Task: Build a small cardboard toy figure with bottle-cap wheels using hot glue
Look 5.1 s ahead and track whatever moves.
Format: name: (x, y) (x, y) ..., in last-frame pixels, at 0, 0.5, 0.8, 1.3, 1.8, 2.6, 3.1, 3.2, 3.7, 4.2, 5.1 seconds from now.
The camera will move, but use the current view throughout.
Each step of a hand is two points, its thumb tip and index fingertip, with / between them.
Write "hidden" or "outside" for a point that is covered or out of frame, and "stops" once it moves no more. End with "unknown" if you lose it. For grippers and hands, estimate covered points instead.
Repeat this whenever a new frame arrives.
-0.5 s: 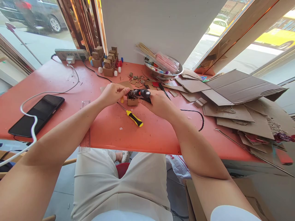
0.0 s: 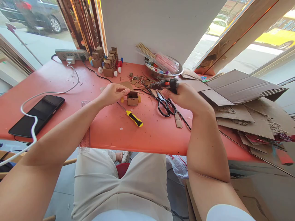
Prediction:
black hot glue gun: (168, 85) (179, 100) (180, 105) stops
left hand: (130, 90)/(130, 95) (133, 104)/(133, 91) (132, 106)/(133, 93) (131, 104)/(133, 96) (131, 104)/(132, 96) (130, 103)/(132, 96) (130, 103)/(131, 97) (130, 102)/(131, 97) (131, 104)/(132, 96) (136, 97)/(134, 96) (134, 99)/(128, 101)
right hand: (158, 90)/(158, 92) (176, 108)/(181, 103) (181, 106)/(178, 99) (132, 99)/(125, 93) (133, 100)/(126, 97) (134, 101)/(126, 100) (131, 100)/(127, 101) (132, 100)/(127, 101) (132, 100)/(127, 101) (132, 101)/(128, 102) (131, 100)/(132, 97)

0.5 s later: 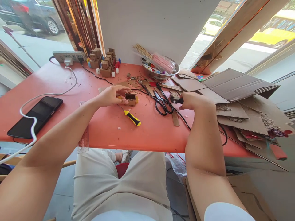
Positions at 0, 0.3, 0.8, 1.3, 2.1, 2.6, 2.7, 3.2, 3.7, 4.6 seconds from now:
black hot glue gun: (176, 99) (177, 104) stops
left hand: (131, 104)/(130, 91) (130, 106)/(131, 93) (129, 104)/(131, 96) (129, 103)/(130, 96) (128, 102)/(129, 96) (128, 102)/(129, 97) (128, 102)/(129, 97) (129, 104)/(130, 96) (134, 97)/(132, 96) (132, 98)/(125, 101)
right hand: (174, 107)/(178, 102) (178, 105)/(175, 98) (130, 99)/(123, 94) (131, 100)/(123, 97) (132, 101)/(124, 100) (129, 100)/(125, 101) (129, 100)/(125, 101) (129, 100)/(125, 101) (129, 101)/(126, 102) (129, 100)/(130, 97)

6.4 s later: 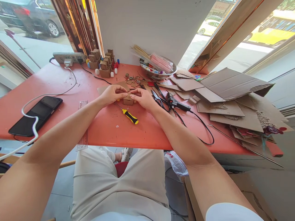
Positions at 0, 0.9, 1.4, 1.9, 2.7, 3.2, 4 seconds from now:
left hand: (129, 96)/(125, 94) (129, 94)/(125, 95) (129, 93)/(123, 94) (128, 92)/(124, 95) (125, 93)/(125, 97) (117, 96)/(127, 96) (131, 101)/(131, 90)
right hand: (127, 97)/(127, 95) (123, 97)/(125, 96) (128, 92)/(128, 96) (125, 96)/(127, 96) (124, 107)/(123, 97) (127, 102)/(123, 99) (127, 94)/(132, 91)

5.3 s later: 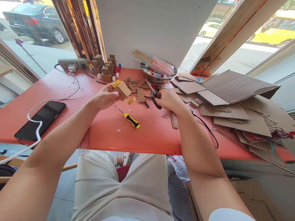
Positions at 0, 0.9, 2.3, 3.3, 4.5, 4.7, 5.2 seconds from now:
small cardboard toy with yellow bottle-cap wheels: (124, 91) (120, 87) (121, 92) (122, 90) (131, 90) (133, 91) (134, 95)
black-handled scissors: (153, 94) (137, 96) (135, 97) (153, 88) (149, 89) (147, 91) (147, 89)
left hand: (120, 94)/(123, 88) (119, 91)/(118, 82) (119, 96)/(122, 90) (120, 97)/(120, 84) (133, 96)/(131, 87) (132, 98)/(133, 90) (129, 92)/(131, 87)
right hand: (151, 99)/(155, 102) (133, 103)/(138, 100) (135, 102)/(138, 101) (139, 85)/(150, 93) (132, 92)/(137, 97) (132, 94)/(139, 97) (126, 96)/(136, 98)

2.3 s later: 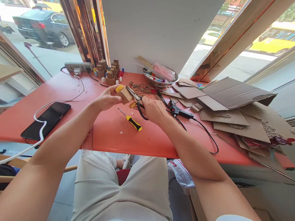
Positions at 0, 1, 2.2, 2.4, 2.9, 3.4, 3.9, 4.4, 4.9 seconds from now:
small cardboard toy with yellow bottle-cap wheels: (125, 95) (126, 94) (135, 93) (136, 95) (137, 98) (132, 95) (127, 92) (123, 91) (122, 90)
black-handled scissors: (138, 101) (156, 93) (153, 94) (151, 95) (150, 93) (150, 96) (138, 100) stops
left hand: (123, 99)/(126, 93) (124, 100)/(124, 88) (136, 100)/(134, 91) (135, 101)/(136, 94) (132, 96)/(134, 91) unknown
right hand: (137, 105)/(140, 104) (142, 90)/(152, 97) (136, 96)/(140, 101) (135, 97)/(142, 101) (130, 100)/(139, 102) (129, 95)/(141, 104) (135, 106)/(137, 105) stops

